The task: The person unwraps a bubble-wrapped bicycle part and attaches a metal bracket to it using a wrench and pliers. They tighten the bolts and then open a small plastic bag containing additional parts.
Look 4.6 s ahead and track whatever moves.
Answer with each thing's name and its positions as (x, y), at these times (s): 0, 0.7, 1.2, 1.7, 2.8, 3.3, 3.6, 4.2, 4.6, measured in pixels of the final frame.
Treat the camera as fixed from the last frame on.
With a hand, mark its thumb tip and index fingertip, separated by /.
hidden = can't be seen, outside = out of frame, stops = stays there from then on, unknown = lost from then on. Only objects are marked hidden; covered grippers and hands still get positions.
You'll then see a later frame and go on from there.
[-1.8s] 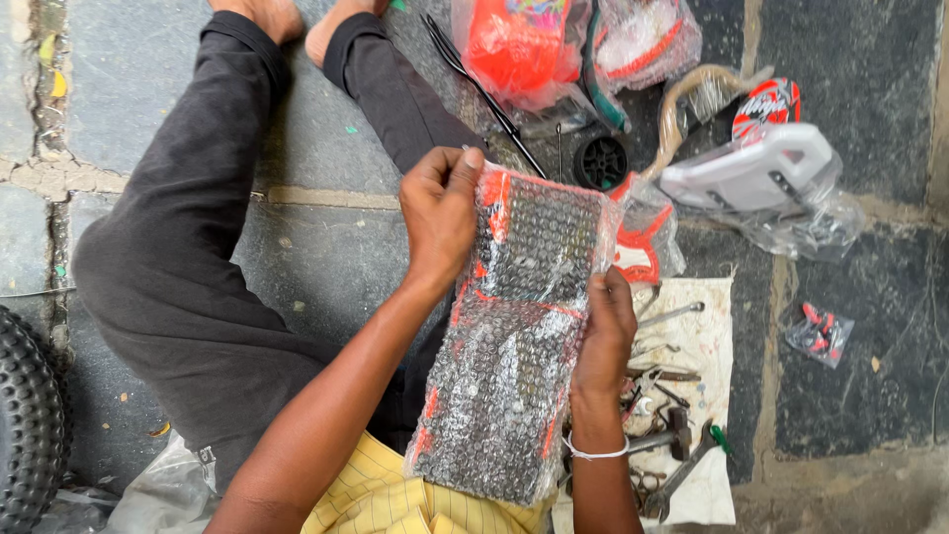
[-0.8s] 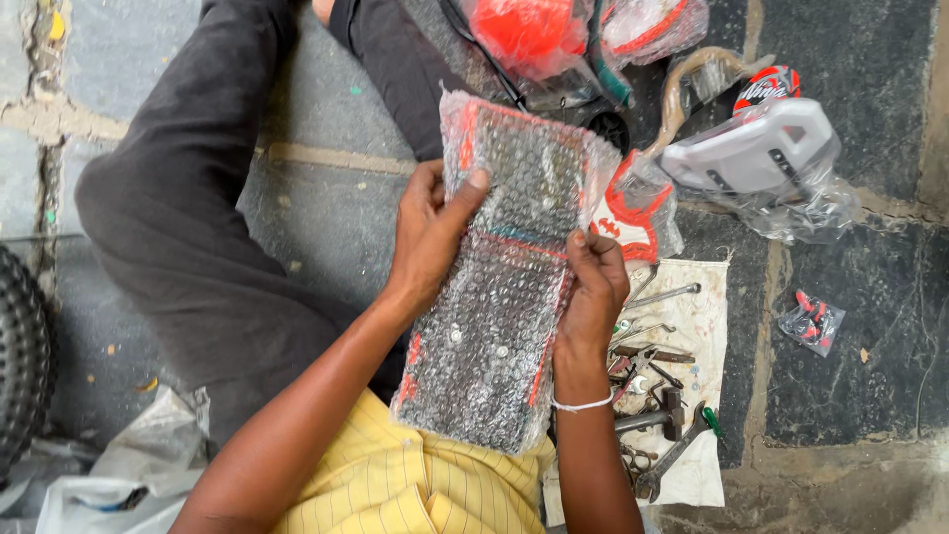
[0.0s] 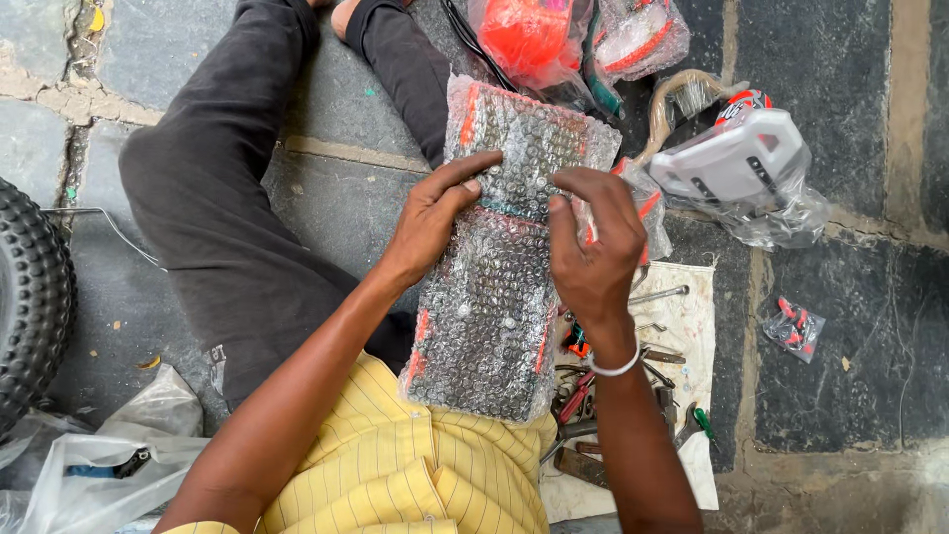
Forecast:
bubble-wrapped black and orange bicycle seat: (501, 252) (485, 267) (490, 263) (499, 263) stops
left hand: (475, 185)/(497, 154) (500, 197)/(492, 132) (498, 199)/(497, 129) (512, 209)/(505, 138) (499, 156)/(498, 135) (511, 191)/(505, 132) (516, 192)/(507, 129) (495, 181)/(513, 132) (532, 152)/(494, 148)
right hand: (562, 198)/(559, 180) (525, 178)/(508, 162) (532, 173)/(522, 170) (530, 174)/(519, 161) (539, 172)/(510, 159) (527, 172)/(506, 157) (521, 161)/(504, 148) (601, 122)/(595, 114) (554, 186)/(560, 175)

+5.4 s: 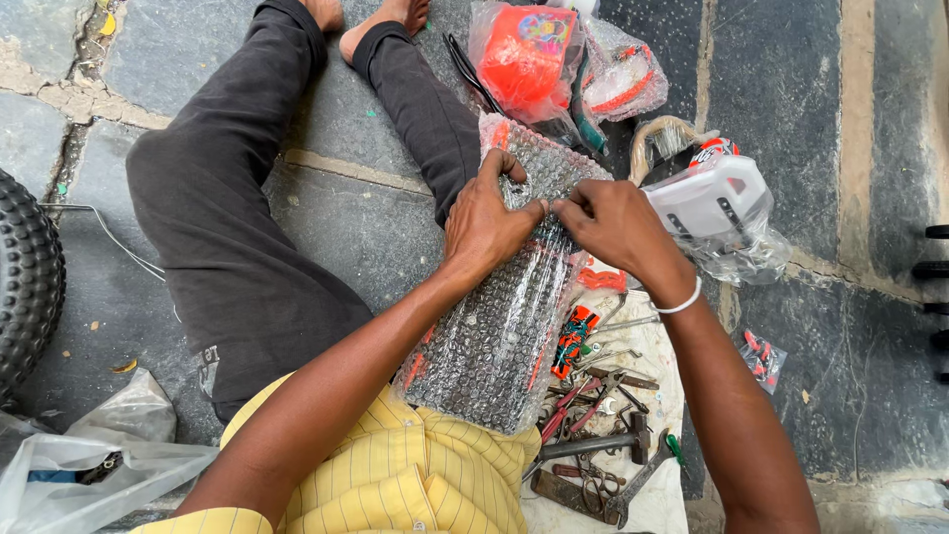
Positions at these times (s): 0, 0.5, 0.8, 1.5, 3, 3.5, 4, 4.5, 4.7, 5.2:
left hand: (544, 205)/(511, 177) (539, 204)/(513, 177) (539, 208)/(518, 180) (539, 205)/(513, 182) (535, 204)/(515, 180) (529, 201)/(514, 176) (529, 201)/(518, 172) (532, 203)/(521, 172) (528, 201)/(520, 170) (528, 194)/(529, 166)
right hand: (559, 207)/(580, 213) (580, 213)/(587, 213) (563, 213)/(583, 218) (583, 208)/(577, 205) (567, 209)/(580, 206) (566, 204)/(586, 206) (562, 212)/(564, 201) (567, 212)/(571, 205) (575, 215)/(567, 202) (576, 214)/(575, 202)

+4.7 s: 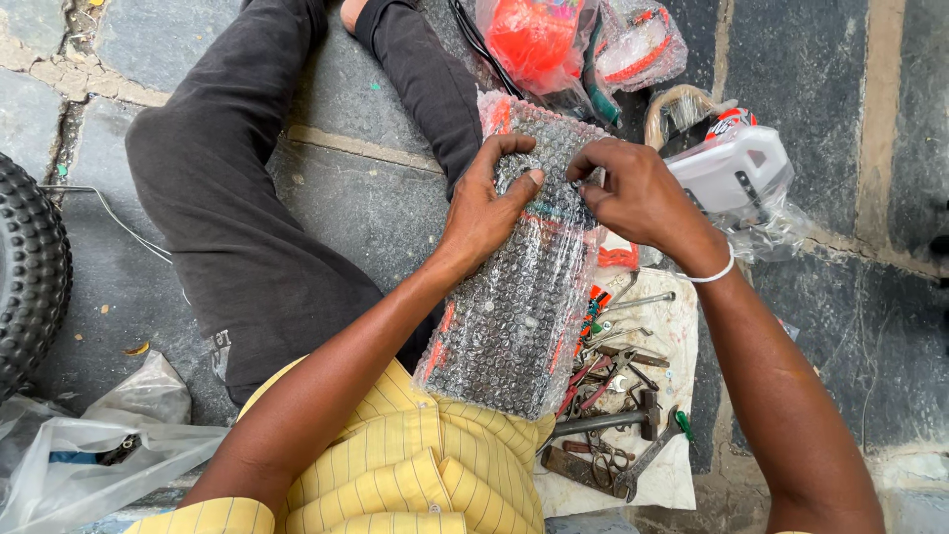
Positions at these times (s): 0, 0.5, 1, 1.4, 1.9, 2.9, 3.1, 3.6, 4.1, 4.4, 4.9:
left hand: (538, 174)/(530, 142) (538, 167)/(539, 137) (550, 191)/(542, 136) (545, 191)/(538, 134) (490, 235)/(449, 166) (481, 307)/(490, 270) (475, 302)/(493, 277) (469, 322)/(482, 309) (485, 316)/(479, 309) (490, 324)/(500, 285) (485, 313)/(489, 301)
right hand: (587, 189)/(578, 176) (588, 188)/(586, 176) (586, 194)/(589, 184) (587, 186)/(599, 189) (621, 208)/(617, 223) (504, 295)/(508, 295) (506, 300)/(514, 299) (508, 298)/(515, 294) (506, 294)/(515, 286) (508, 290)/(514, 283) (500, 293)/(513, 286)

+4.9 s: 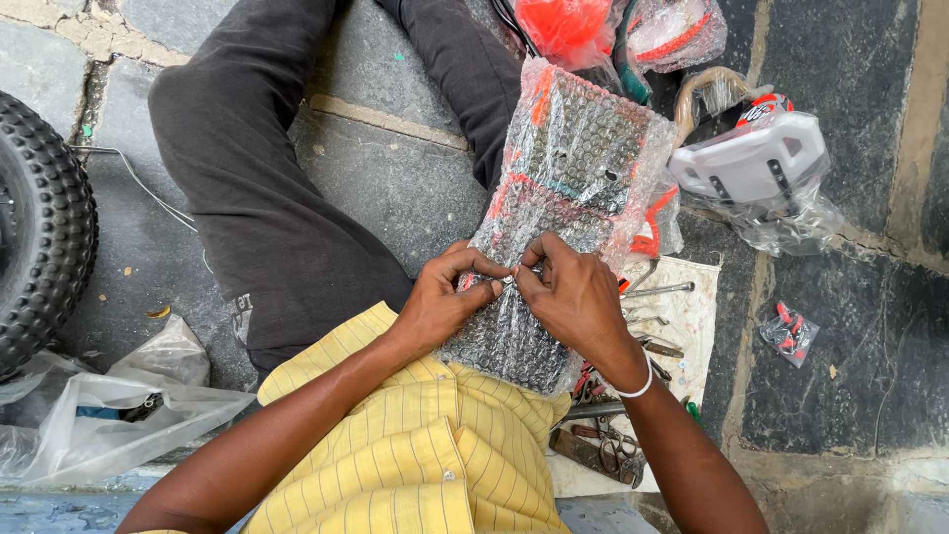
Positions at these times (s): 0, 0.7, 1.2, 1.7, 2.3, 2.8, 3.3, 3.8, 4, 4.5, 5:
left hand: (502, 291)/(507, 279) (528, 286)/(553, 243) (510, 291)/(541, 246) (513, 285)/(556, 233) (487, 270)/(469, 226) (486, 286)/(501, 231) (489, 286)/(510, 248) (494, 306)/(520, 248) (492, 298)/(521, 255) (533, 279)/(507, 253) (532, 282)/(505, 247)
right hand: (519, 271)/(532, 265) (538, 267)/(545, 260) (541, 265)/(541, 257) (541, 264)/(541, 256) (525, 284)/(527, 279) (506, 280)/(526, 278) (508, 278)/(525, 278) (506, 283)/(528, 281) (539, 288)/(538, 283) (558, 309)/(562, 304) (562, 290)/(566, 293)

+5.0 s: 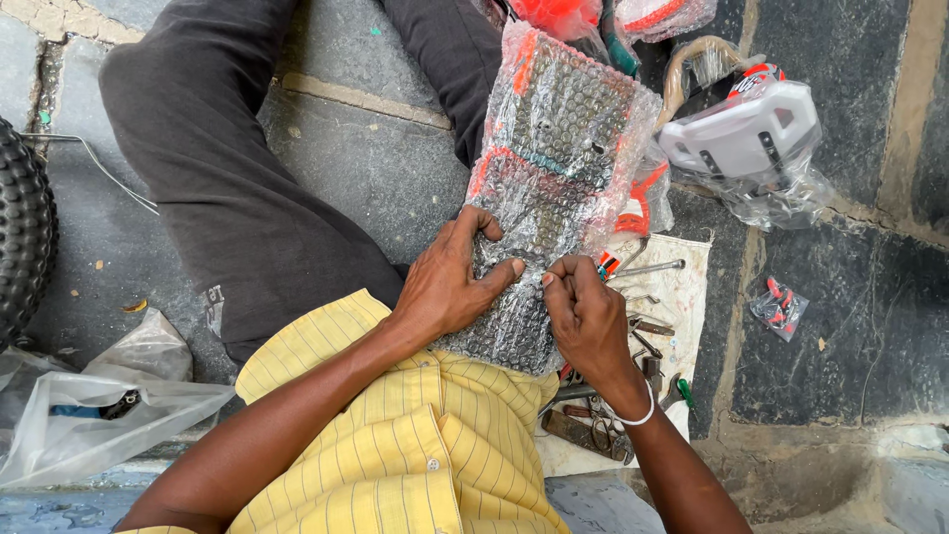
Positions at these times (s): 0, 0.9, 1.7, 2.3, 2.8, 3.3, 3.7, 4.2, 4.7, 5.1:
bubble-wrapped black and orange bicycle seat: (541, 200) (541, 199) (541, 202) (540, 204) (539, 204) (539, 207) (532, 207) (529, 216) (526, 213) (530, 200)
left hand: (518, 268)/(491, 233) (512, 277)/(489, 231) (515, 268)/(490, 233) (520, 268)/(487, 233) (520, 268)/(487, 235) (496, 243)/(486, 241) (493, 96)/(451, 88) (542, 91)/(533, 131) (515, 68)/(532, 106) (519, 53)/(540, 106)
right hand: (550, 276)/(555, 278) (536, 286)/(558, 294) (539, 292)/(536, 272) (535, 286)/(547, 282) (535, 292)/(545, 268) (525, 289)/(554, 280) (535, 295)/(534, 279) (628, 261)/(610, 293) (603, 142)/(598, 169) (591, 113)/(576, 118)

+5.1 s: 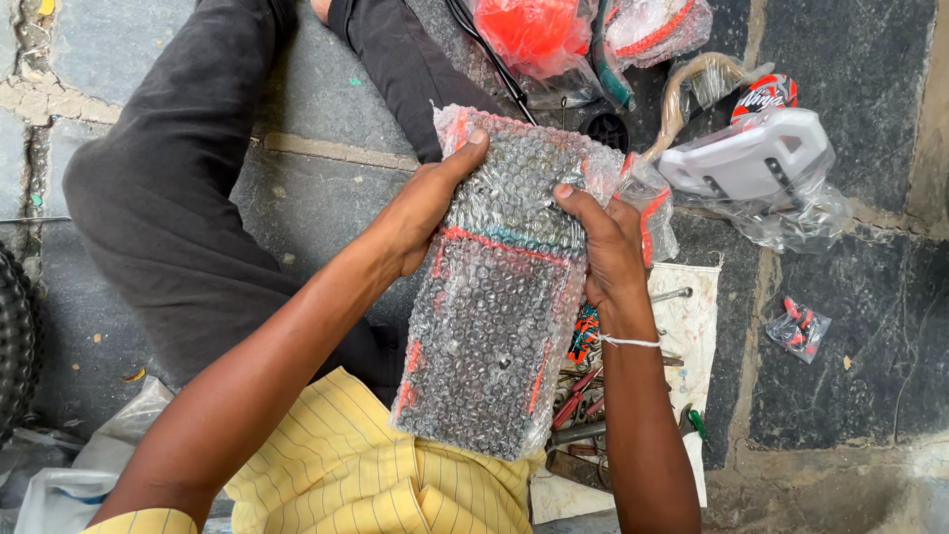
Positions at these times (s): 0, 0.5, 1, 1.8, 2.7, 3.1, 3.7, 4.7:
bubble-wrapped black and orange bicycle seat: (504, 282) (506, 256) (518, 254) (357, 186) (150, 229) (89, 210) (11, 172) (266, 119)
black metal loop bracket: (494, 62) (494, 62) (494, 62) (494, 62) (570, 60) (579, 86) (369, 178) (382, 164)
left hand: (481, 136)/(513, 176) (489, 130)/(516, 154) (504, 143)/(531, 173) (259, 121)/(293, 119) outside outside outside (239, 147)/(259, 132)
right hand: (564, 192)/(551, 188) (567, 182)/(557, 172) (583, 186)/(567, 179) (548, 266)/(553, 255) (638, 30)/(646, 1) (669, 36)/(626, 11) (384, 184)/(339, 145) (402, 102)/(407, 126)

